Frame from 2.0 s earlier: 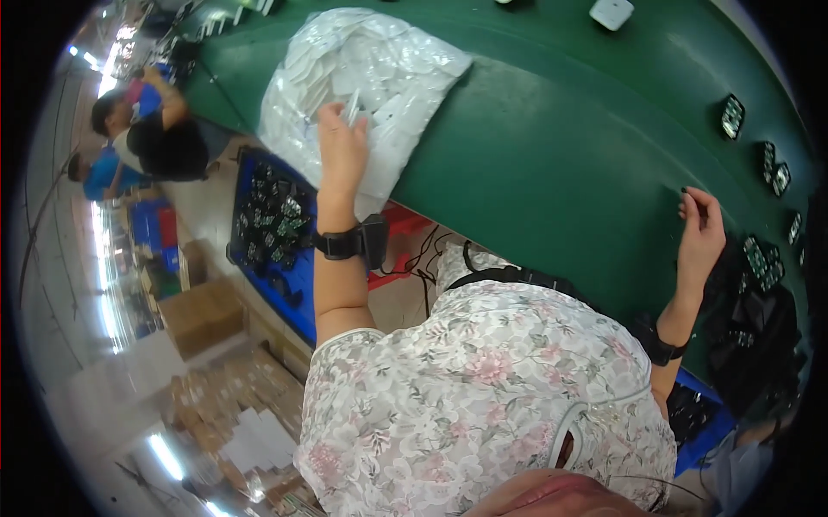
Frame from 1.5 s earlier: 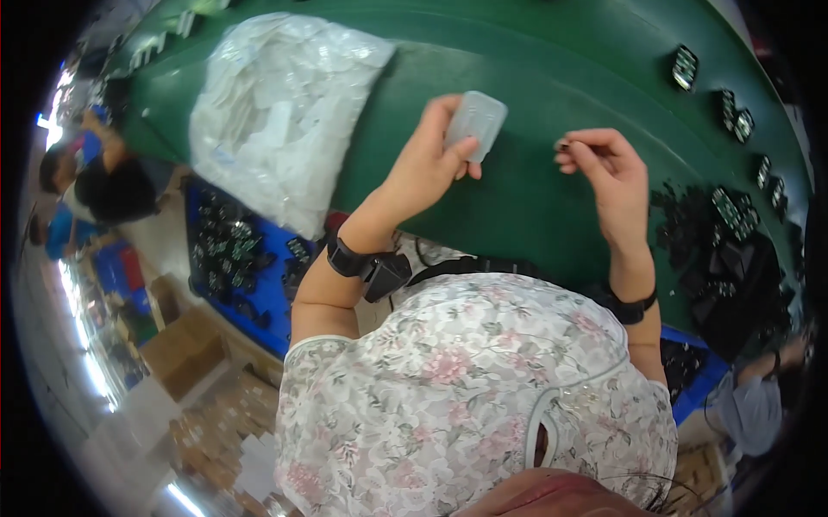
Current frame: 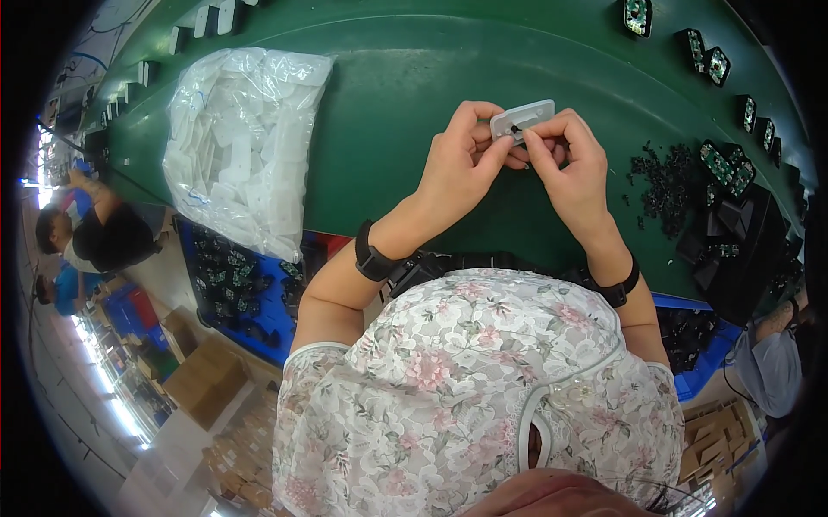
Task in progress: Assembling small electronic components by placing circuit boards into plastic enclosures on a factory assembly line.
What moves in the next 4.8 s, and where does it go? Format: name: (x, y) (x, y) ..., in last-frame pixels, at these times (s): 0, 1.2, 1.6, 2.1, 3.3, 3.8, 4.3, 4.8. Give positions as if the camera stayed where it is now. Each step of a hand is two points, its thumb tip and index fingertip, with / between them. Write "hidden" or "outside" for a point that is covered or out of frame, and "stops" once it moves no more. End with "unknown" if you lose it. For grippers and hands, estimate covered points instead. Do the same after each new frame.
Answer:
white plastic cover: (523, 120) (479, 93) (486, 87) (523, 117) hidden (539, 81) outside outside
black housing with circuit board: (637, 16) (630, 6) (627, 39) (581, 103) (533, 116) (537, 68) (513, 2) hidden
small black button: (516, 131) (478, 85) (485, 79) (529, 118) hidden hidden hidden hidden
left hand: (508, 135)/(502, 117) (469, 68)/(471, 69) (495, 118)/(479, 70) (492, 116)/(518, 81) (475, 122)/(518, 97) (526, 88)/(517, 68) outside outside
right hand: (529, 135)/(537, 136) outside (619, 25)/(627, 9) (590, 123)/(600, 96) (528, 132)/(531, 103) (557, 84)/(553, 48) (659, 111)/(672, 97) (638, 150)/(642, 139)

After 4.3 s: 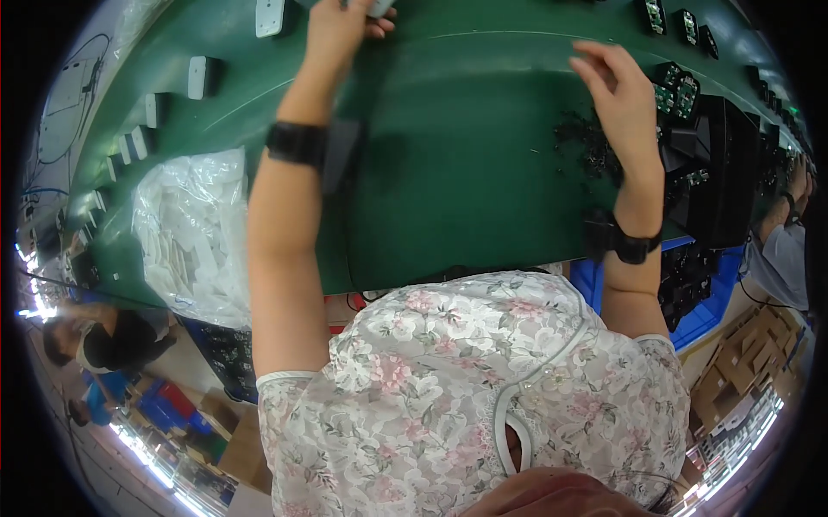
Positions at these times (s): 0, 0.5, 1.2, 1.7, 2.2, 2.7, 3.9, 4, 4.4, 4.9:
white plastic cover: (380, 5) outside (289, 24) stops
white plastic cover: hidden hidden hidden (407, 170) (430, 167) (420, 150) (392, 121) (385, 109) (398, 107) (421, 134)
black housing with circuit board: outside outside outside outside outside outside outside outside (491, 46) (428, 116)
small black button: hidden hidden (518, 88) (434, 148) (434, 149) (424, 161) (386, 116) (384, 99) (397, 98) hidden
left hand: outside outside/(320, 9) (215, 242)/(207, 245) (408, 164)/(402, 144) (435, 166)/(430, 146) (421, 167)/(417, 144) (365, 106)/(369, 100) (370, 76)/(375, 76) (406, 125)/(380, 91) (389, 125)/(409, 87)
right hand: (568, 65)/(577, 44) (564, 113)/(565, 100) (525, 92)/(519, 86) (446, 145)/(444, 143) (448, 150)/(452, 147) (443, 160)/(451, 159) outside outside (490, 48)/(494, 19) (458, 125)/(446, 92)

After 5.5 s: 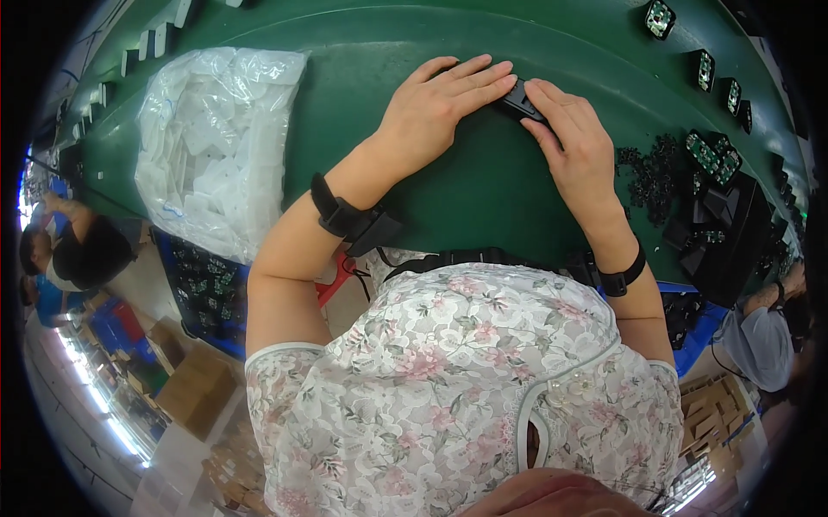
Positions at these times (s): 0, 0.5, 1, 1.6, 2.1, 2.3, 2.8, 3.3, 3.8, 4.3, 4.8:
white plastic cover: (550, 35) outside outside stops
white plastic cover: hidden hidden hidden hidden (204, 113) (372, 94) (527, 102) (517, 113) (530, 101) (528, 117) (498, 100)
black housing with circuit board: (520, 100) (522, 7) hidden hidden hidden hidden hidden hidden hidden hidden hidden
small black button: hidden hidden hidden hidden hidden hidden (538, 115) (526, 109) (519, 110) (521, 123) (484, 96)
left hand: (459, 99)/(509, 82) outside outside (240, 158)/(235, 139) (200, 130)/(183, 104) (376, 94)/(367, 51) (528, 118)/(538, 102) (514, 115)/(517, 86) (513, 119)/(507, 104) (514, 125)/(505, 116) (461, 84)/(465, 72)
right hand: (534, 121)/(532, 85) (653, 117)/(667, 102) (662, 142)/(666, 140) (673, 133)/(672, 127) (630, 115)/(622, 110) (581, 100)/(569, 93) (552, 116)/(550, 92) (542, 119)/(546, 115) (531, 113)/(540, 117) (537, 121)/(561, 88) (556, 66)/(563, 44)

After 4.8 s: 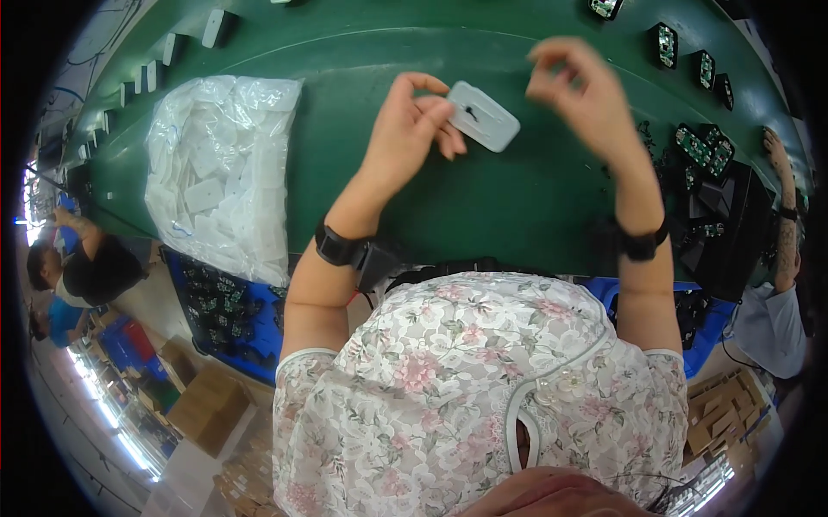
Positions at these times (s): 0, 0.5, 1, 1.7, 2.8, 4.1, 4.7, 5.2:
white plastic cover: (483, 116) (471, 96) (476, 119) hidden outside stops
white plastic cover: hidden hidden hidden hidden hidden (373, 138) (497, 158) (503, 119)
black housing with circuit board: (604, 5) (583, 7) (504, 109) (498, 117) hidden hidden hidden hidden
small black button: (470, 112) (471, 93) hidden hidden hidden hidden hidden hidden
small black button: hidden hidden hidden hidden hidden (511, 120) (494, 126) (498, 125)
left hand: (446, 103)/(450, 90) (482, 123)/(463, 79) (453, 111)/(474, 73) (457, 128)/(483, 92) (536, 55)/(509, 22) (346, 131)/(340, 105) (488, 135)/(487, 127) (487, 131)/(481, 109)
right hand: (538, 77)/(543, 56) (589, 5)/outside (528, 121)/(528, 89) (499, 129)/(494, 100) (624, 139)/(626, 135) (522, 117)/(522, 115) (512, 130)/(512, 119) (514, 131)/(521, 132)

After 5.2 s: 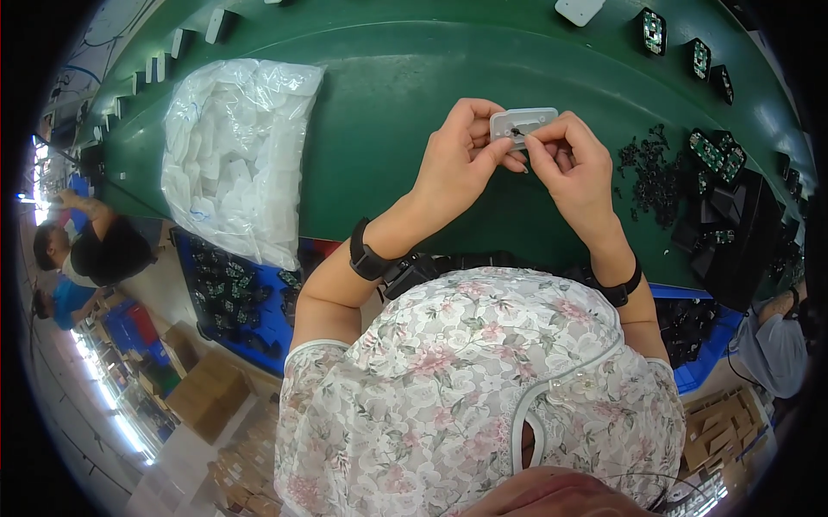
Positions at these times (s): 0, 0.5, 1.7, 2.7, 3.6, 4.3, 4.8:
white plastic cover: (523, 127) (519, 126) (478, 82) hidden outside outside outside
black housing with circuit board: (651, 31) (651, 31) (646, 34) (501, 111) (479, 18) hidden hidden
small black button: (517, 132) (514, 134) (471, 78) hidden hidden hidden hidden
left hand: (507, 138)/(502, 116) (506, 136)/(499, 122) (484, 99)/(457, 58) (446, 115)/(488, 91) outside outside/(454, 14) (397, 105)/(376, 102)
right hand: (533, 139)/(540, 141) (531, 136)/(542, 135) (634, 26)/(644, 12) (518, 125)/(510, 96) (634, 77)/(631, 55) (658, 129)/(668, 121) (665, 126)/(671, 127)

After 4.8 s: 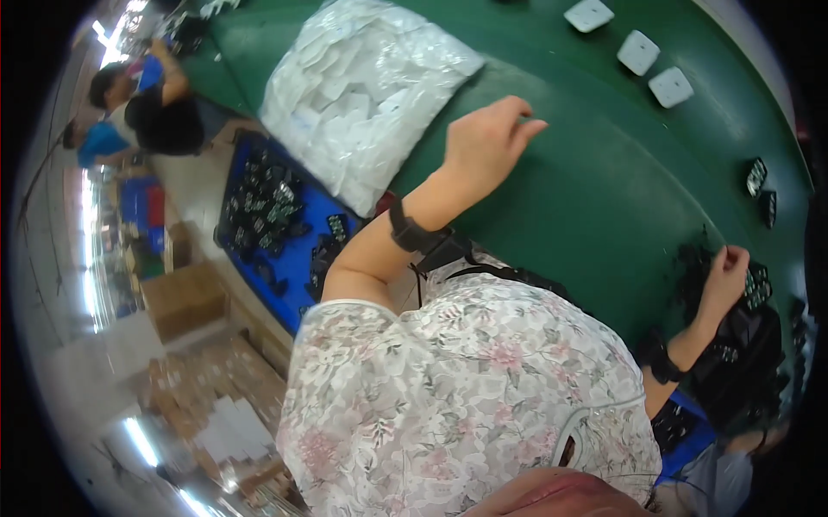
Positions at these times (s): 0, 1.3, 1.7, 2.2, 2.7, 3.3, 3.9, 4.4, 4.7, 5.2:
white plastic cover: hidden (553, 141) (619, 184) (623, 176) (626, 173) (622, 192) (588, 148) (613, 161) (624, 172) hidden
black housing with circuit board: (754, 176) (754, 176) (754, 176) (754, 176) (754, 176) (754, 176) (724, 177) (695, 178) (670, 175) (637, 172)
small black button: hidden (622, 175) (620, 177) (618, 179) (615, 179) (618, 190) (594, 146) (618, 165) (631, 177) hidden
left hand: (536, 124)/(518, 112) (543, 149)/(546, 129) (614, 186)/(621, 180) (608, 184)/(612, 162) (614, 183)/(612, 168) (607, 186)/(613, 169) (585, 121)/(591, 110) (579, 153)/(604, 135) (589, 154)/(620, 131) (577, 149)/(623, 150)
right hand: (724, 244)/(727, 247) (633, 183)/(638, 165) (632, 193)/(639, 175) (627, 192)/(634, 192) (621, 188)/(628, 188) (622, 196)/(639, 192) (714, 120)/(728, 124) (667, 173)/(681, 158) (658, 188)/(672, 163) (627, 189)/(641, 165)

